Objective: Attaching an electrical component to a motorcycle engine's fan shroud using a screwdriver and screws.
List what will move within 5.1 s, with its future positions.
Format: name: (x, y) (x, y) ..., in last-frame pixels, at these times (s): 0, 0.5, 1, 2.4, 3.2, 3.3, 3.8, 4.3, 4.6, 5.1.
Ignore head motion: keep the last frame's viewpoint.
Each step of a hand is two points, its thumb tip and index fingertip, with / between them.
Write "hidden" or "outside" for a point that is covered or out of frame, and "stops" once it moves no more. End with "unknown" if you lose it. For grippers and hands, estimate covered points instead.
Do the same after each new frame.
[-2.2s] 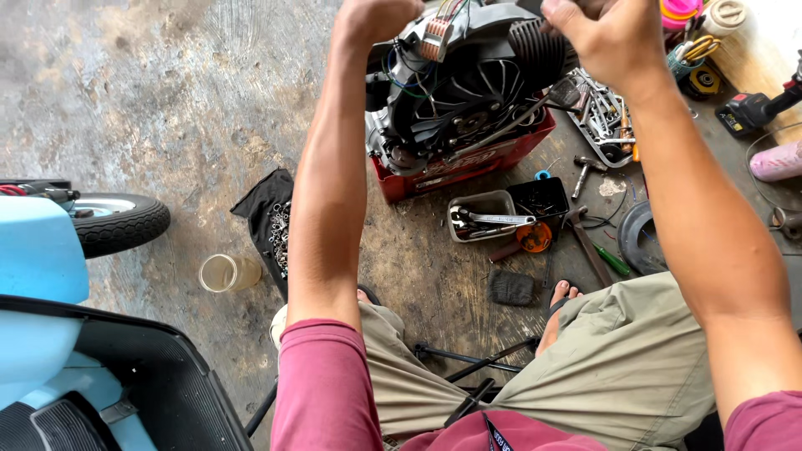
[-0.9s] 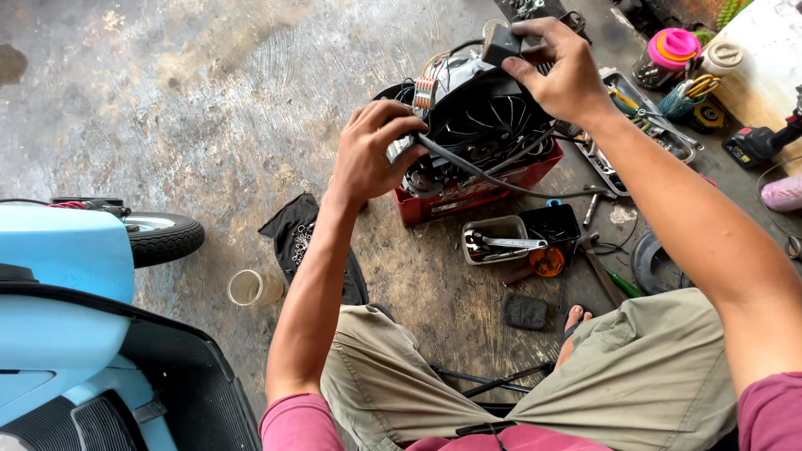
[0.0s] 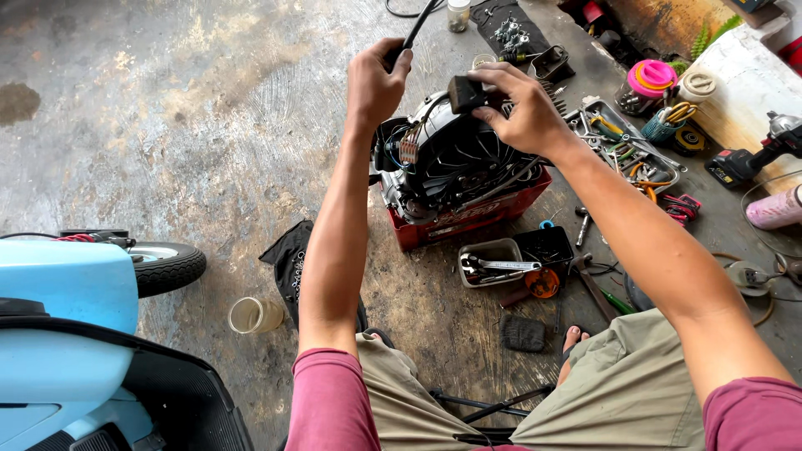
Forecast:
black ignition module with cable and wires: (466, 94) (456, 101) (447, 102) (402, 102) (403, 89) (403, 90) (412, 113) (407, 123) stops
left hand: (411, 56)/(411, 45) (432, 85)/(440, 65) (395, 86)/(405, 70) (406, 170)/(382, 122) (402, 176)/(383, 160) (408, 175)/(385, 163) (387, 177)/(381, 164) (397, 168)/(378, 138) (392, 155)/(387, 133) (399, 159)/(398, 143)
right hand: (476, 115)/(471, 74) (466, 121)/(460, 78) (458, 122)/(450, 78) (415, 118)/(403, 73) (411, 103)/(407, 71) (411, 106)/(407, 72) (426, 125)/(411, 89) (421, 133)/(403, 101) (425, 127)/(405, 97) (427, 122)/(407, 101)

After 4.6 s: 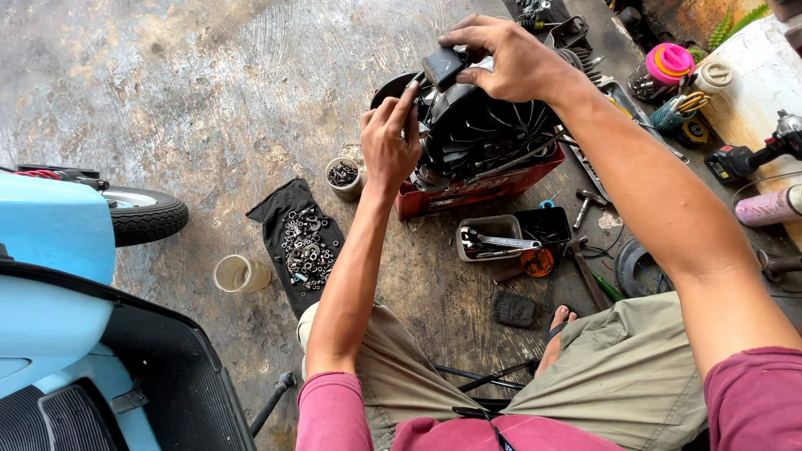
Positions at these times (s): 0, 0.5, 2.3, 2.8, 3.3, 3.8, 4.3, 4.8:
black ignition module with cable and wires: (442, 68) (443, 69) hidden hidden (571, 30) (559, 90) (530, 56) (500, 50)
left hand: (414, 109)/(413, 82) (423, 114)/(424, 96) (451, 118)/(441, 81) (485, 92)/(465, 46) (481, 82)/(469, 63) (478, 79)/(475, 57) (469, 64)/(464, 47) (459, 84)/(450, 55)

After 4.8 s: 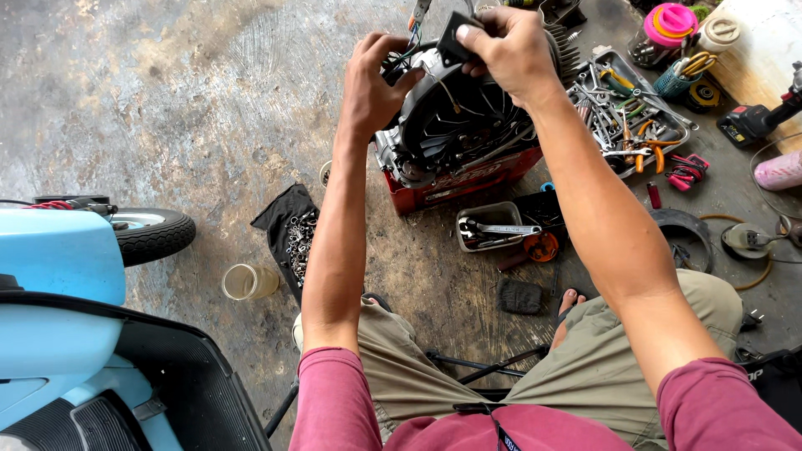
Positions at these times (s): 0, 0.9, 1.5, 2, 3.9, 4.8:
black ignition module with cable and wires: (460, 38) (454, 84) (464, 110) (473, 96) (484, 32) (430, 40)
left hand: (425, 76)/(411, 48) (396, 56)/(404, 19) (435, 72)/(430, 43) (426, 66)/(420, 42) (407, 66)/(392, 37) (383, 96)/(361, 79)
right hand: (458, 33)/(461, 30) (451, 86)/(457, 64) (464, 109)/(473, 94) (476, 97)/(481, 76) (481, 19)/(477, 4) (425, 64)/(424, 33)

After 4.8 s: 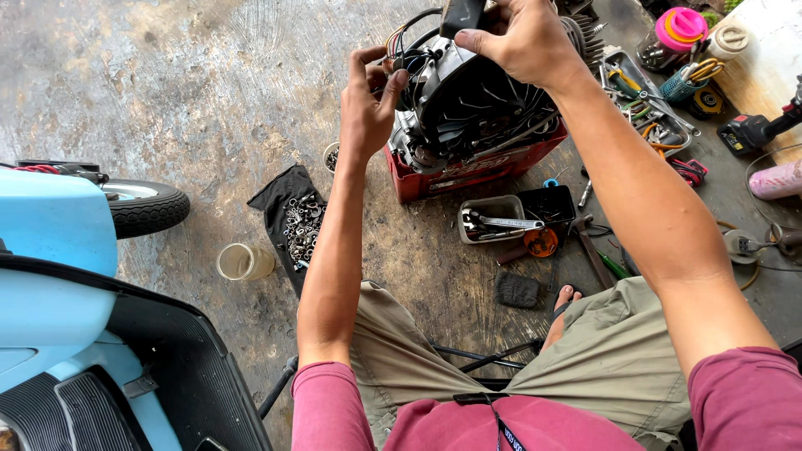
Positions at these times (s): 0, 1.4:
black ignition module with cable and wires: (462, 16) (449, 36)
left hand: (406, 73)/(384, 54) (423, 73)/(418, 56)

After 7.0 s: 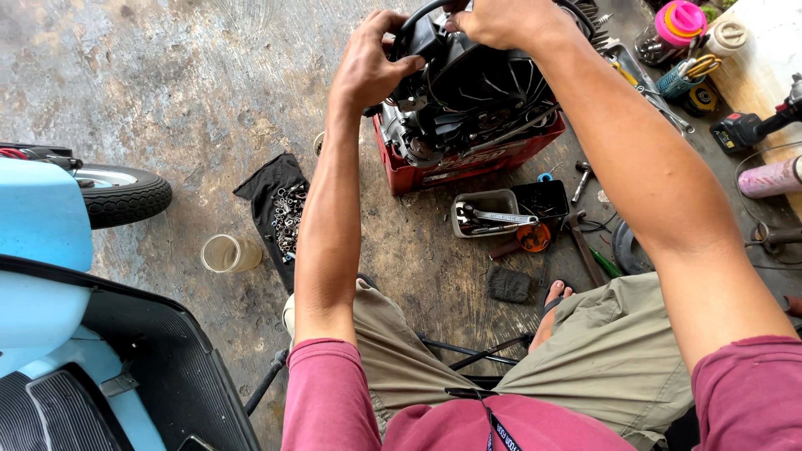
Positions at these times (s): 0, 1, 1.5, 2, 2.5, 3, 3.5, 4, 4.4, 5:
right hand: (446, 25)/(454, 17) (446, 22)/(456, 29) (468, 66)/(463, 61) (413, 111)/(409, 105) (395, 85)/(390, 94) (395, 82)/(393, 99) (396, 95)/(395, 92) (395, 96)/(391, 102) (387, 94)/(387, 106) (393, 106)/(393, 104)

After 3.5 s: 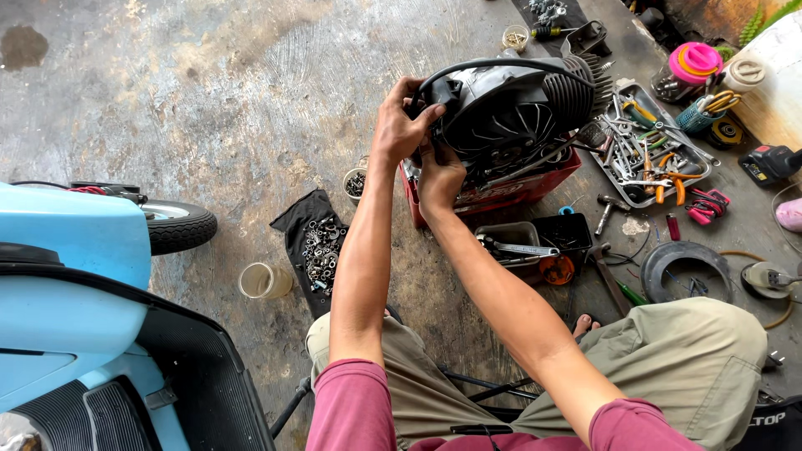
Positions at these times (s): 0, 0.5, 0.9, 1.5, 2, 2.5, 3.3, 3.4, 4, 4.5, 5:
left hand: (443, 108)/(431, 88) (445, 104)/(435, 83) (445, 103)/(435, 86) (446, 101)/(437, 84) (445, 102)/(437, 83) (445, 103)/(437, 87) (445, 101)/(437, 84) (444, 102)/(433, 86) (443, 102)/(434, 87) (362, 136)/(363, 124) (319, 203)/(323, 200)
right hand: (423, 139)/(423, 136) (423, 140)/(419, 145) (415, 138)/(415, 149) (421, 149)/(420, 147) (432, 159)/(441, 152) (420, 142)/(412, 156) (425, 137)/(422, 153) (426, 135)/(419, 156) (431, 155)/(427, 165) (422, 195)/(416, 199) (377, 200)/(377, 200)

